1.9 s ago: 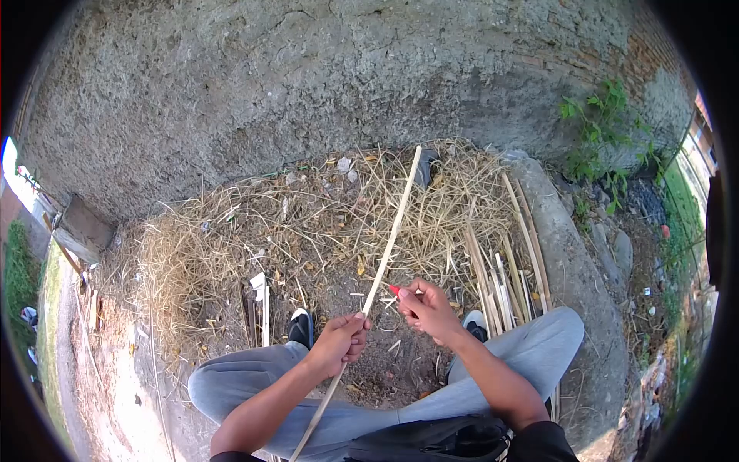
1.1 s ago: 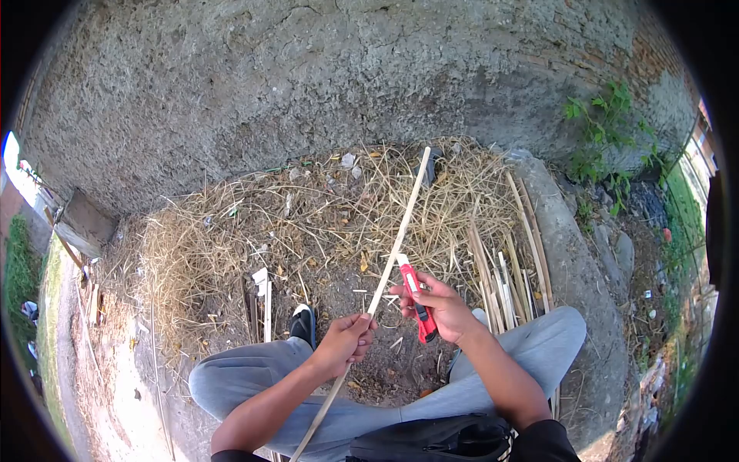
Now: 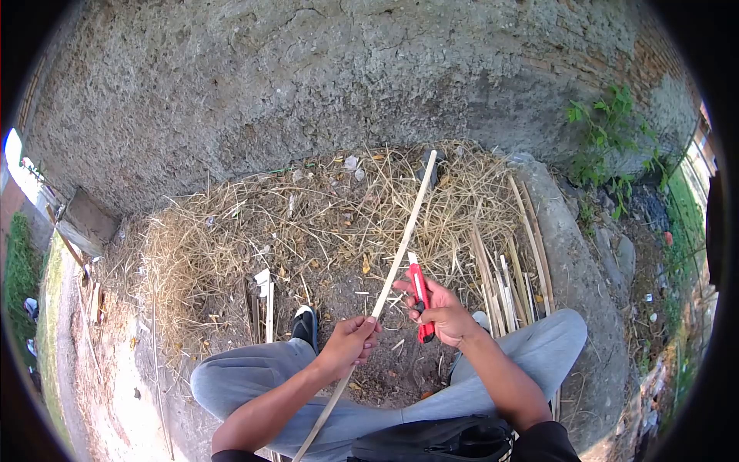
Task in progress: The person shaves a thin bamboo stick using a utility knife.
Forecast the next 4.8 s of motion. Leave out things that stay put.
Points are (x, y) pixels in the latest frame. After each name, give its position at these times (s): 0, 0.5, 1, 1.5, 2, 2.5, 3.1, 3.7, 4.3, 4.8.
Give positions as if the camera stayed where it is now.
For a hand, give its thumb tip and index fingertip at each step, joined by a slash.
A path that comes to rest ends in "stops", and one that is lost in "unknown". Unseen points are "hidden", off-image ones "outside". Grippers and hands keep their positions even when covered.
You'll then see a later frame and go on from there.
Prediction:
thin bamboo stick: (380, 304) (380, 302) (383, 303) (389, 309) (385, 306) (379, 310) (396, 313) (390, 302) (386, 296) (396, 327)
red utility knife: (421, 299) (418, 290) (406, 299) (418, 291) (437, 284) (408, 309) (444, 272) (469, 257) (404, 318) (448, 272)
left hand: (373, 318)/(379, 332) (372, 322)/(378, 331) (372, 328)/(374, 329) (380, 337)/(381, 338) (371, 333)/(377, 345) (369, 329)/(373, 345) (377, 341)/(379, 359) (369, 339)/(370, 357) (370, 329)/(374, 346) (379, 352)/(379, 369)
right hand: (417, 322)/(406, 273) (418, 292)/(416, 279) (402, 305)/(409, 298) (414, 293)/(422, 290) (430, 285)/(435, 282) (403, 313)/(411, 309) (438, 275)/(444, 272) (466, 259)/(466, 260) (398, 323)/(407, 318) (443, 275)/(453, 277)

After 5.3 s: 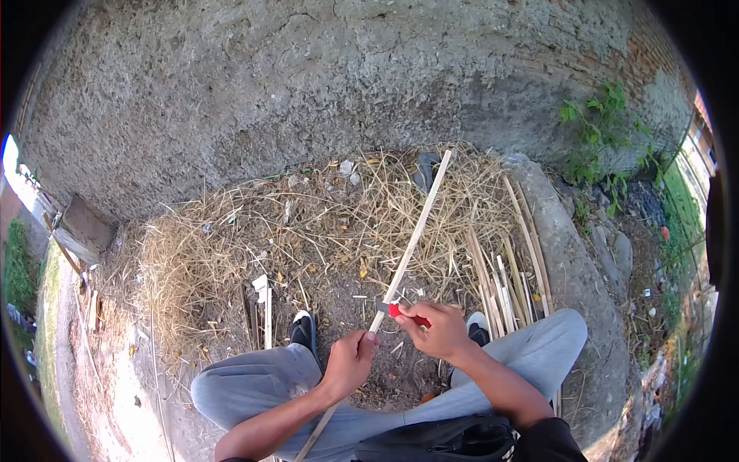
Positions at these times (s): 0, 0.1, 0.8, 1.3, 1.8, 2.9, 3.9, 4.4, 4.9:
thin bamboo stick: (383, 307) (382, 310) (382, 313) (387, 320) (374, 312) (396, 313) (395, 315) (409, 308) (379, 300)
red utility knife: (406, 315) (404, 316) (407, 304) (421, 288) (446, 277) (420, 302) (421, 303) (433, 293) (403, 315)
left hand: (370, 335)/(373, 346) (370, 335)/(373, 345) (373, 339)/(374, 349) (376, 347)/(377, 358) (363, 338)/(369, 352) (388, 346)/(388, 334) (385, 345)/(388, 337) (394, 355)/(399, 351) (376, 335)/(385, 337)
right hand: (401, 318)/(409, 313) (399, 320)/(408, 316) (402, 307)/(411, 304) (417, 288)/(425, 286) (441, 279)/(443, 276) (402, 307)/(399, 304) (405, 305)/(401, 303) (416, 291)/(416, 292) (400, 319)/(401, 304)

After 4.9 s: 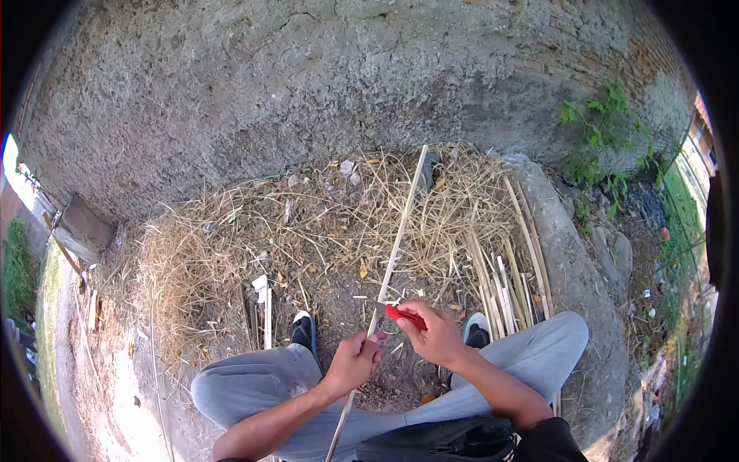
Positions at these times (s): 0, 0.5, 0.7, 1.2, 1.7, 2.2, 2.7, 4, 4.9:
thin bamboo stick: (380, 301) (385, 294) (387, 294) (391, 304) (388, 307) (412, 301) (441, 290) (410, 263) (414, 267)
red utility knife: (404, 316) (399, 318) (402, 317) (413, 298) (442, 278) (427, 301) (468, 274) (414, 310) (426, 297)
left hand: (376, 337)/(385, 338) (375, 337)/(381, 345) (376, 340)/(376, 347) (379, 346)/(376, 354) (377, 339)/(387, 352) (390, 333)/(408, 343) (400, 370)/(404, 375) (371, 341)/(376, 344) (377, 347)/(380, 357)
right hand: (401, 321)/(402, 306) (399, 323)/(402, 319) (401, 322)/(407, 318) (413, 302)/(418, 300) (443, 275)/(440, 276) (407, 306)/(404, 301) (446, 272)/(448, 273) (410, 315)/(418, 309) (423, 300)/(430, 299)

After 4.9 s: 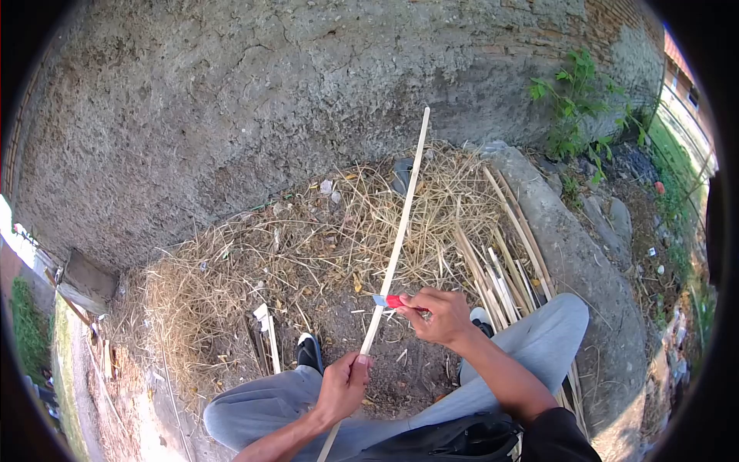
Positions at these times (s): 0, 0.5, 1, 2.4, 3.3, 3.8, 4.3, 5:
thin bamboo stick: (389, 277) (387, 282) (431, 285) (383, 271) (393, 279) (382, 276) (383, 267) (410, 291)
red utility knife: (404, 305) (404, 301) (492, 232) (393, 321) (468, 249) (393, 324) (392, 328) (441, 268)
left hand: (364, 359)/(370, 368) (364, 361)/(369, 371) (373, 389)/(377, 395) (364, 358)/(365, 358) (365, 373)/(367, 374) (360, 360)/(365, 363) (360, 359)/(368, 366) (373, 386)/(376, 392)
right hand: (402, 308)/(408, 306) (401, 306)/(410, 302) (487, 230)/(490, 230) (388, 325)/(397, 322) (461, 248)/(462, 250) (387, 329)/(396, 322) (388, 334)/(397, 328) (436, 271)/(444, 269)

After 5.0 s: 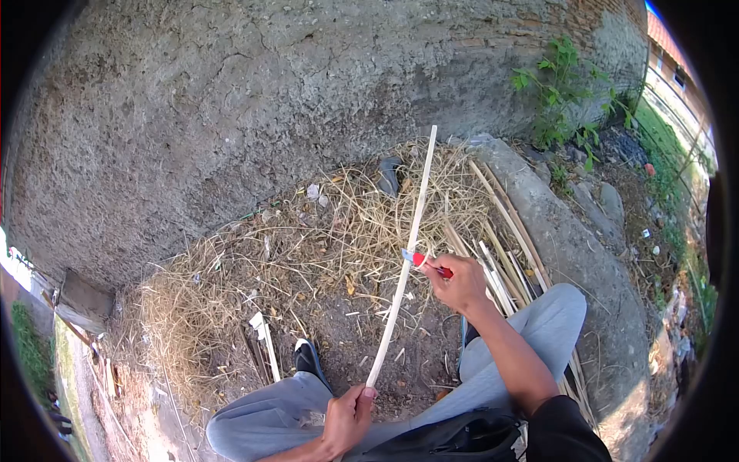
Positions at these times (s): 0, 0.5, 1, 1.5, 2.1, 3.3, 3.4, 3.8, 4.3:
thin bamboo stick: (400, 291) (419, 284) (406, 287) (416, 284) (413, 286) (352, 297) (355, 297) (373, 297) (360, 282)
red utility knife: (430, 266) (461, 239) (469, 234) (459, 241) (482, 219) (410, 287) (393, 304) (386, 310) (373, 337)
left hand: (369, 389)/(373, 394) (368, 383)/(372, 388) (361, 378)/(366, 384) (364, 382)/(368, 384) (362, 384)/(365, 389) (349, 355)/(357, 351) (352, 353)/(358, 349) (360, 352)/(370, 352) (352, 347)/(358, 349)
right hand: (424, 269)/(432, 267) (456, 236)/(457, 237) (463, 234)/(465, 232) (451, 241)/(458, 228) (475, 218)/(477, 217) (390, 300)/(397, 291) (372, 316)/(378, 310) (370, 321)/(374, 317) (368, 344)/(366, 329)

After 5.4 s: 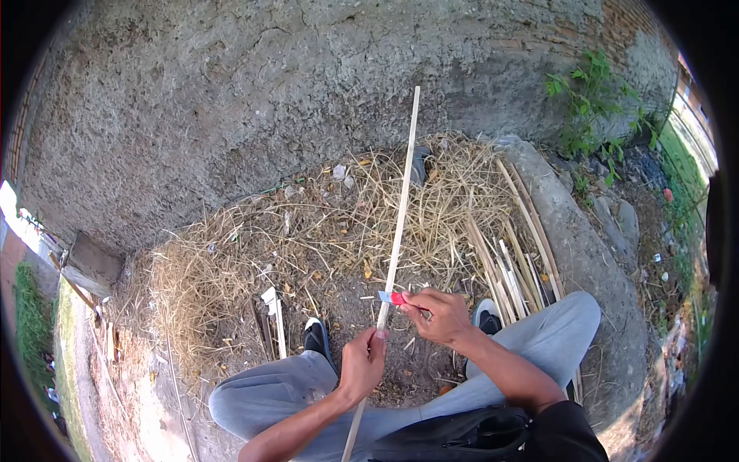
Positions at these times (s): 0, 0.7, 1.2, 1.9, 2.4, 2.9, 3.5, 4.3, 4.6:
thin bamboo stick: (393, 266) (429, 275) (401, 272) (407, 263) (408, 265) (416, 269) (433, 290) stops
red utility knife: (406, 301) (462, 252) (445, 264) (420, 293) (420, 298) (437, 275) (479, 236) (485, 253) (483, 256)
left hand: (379, 334)/(384, 338) (394, 362)/(398, 363) (376, 346)/(381, 344) (378, 349)/(385, 350) (379, 352)/(385, 352) (380, 363)/(383, 366) (370, 399)/(369, 401) (328, 427)/(328, 420) (319, 426)/(313, 415)
right hand: (403, 307)/(406, 301) (455, 253)/(459, 248) (441, 268)/(446, 259) (415, 296)/(415, 284) (419, 302)/(423, 297) (434, 278)/(437, 275) (475, 236)/(477, 233) (469, 239)/(470, 240) (468, 242)/(469, 247)

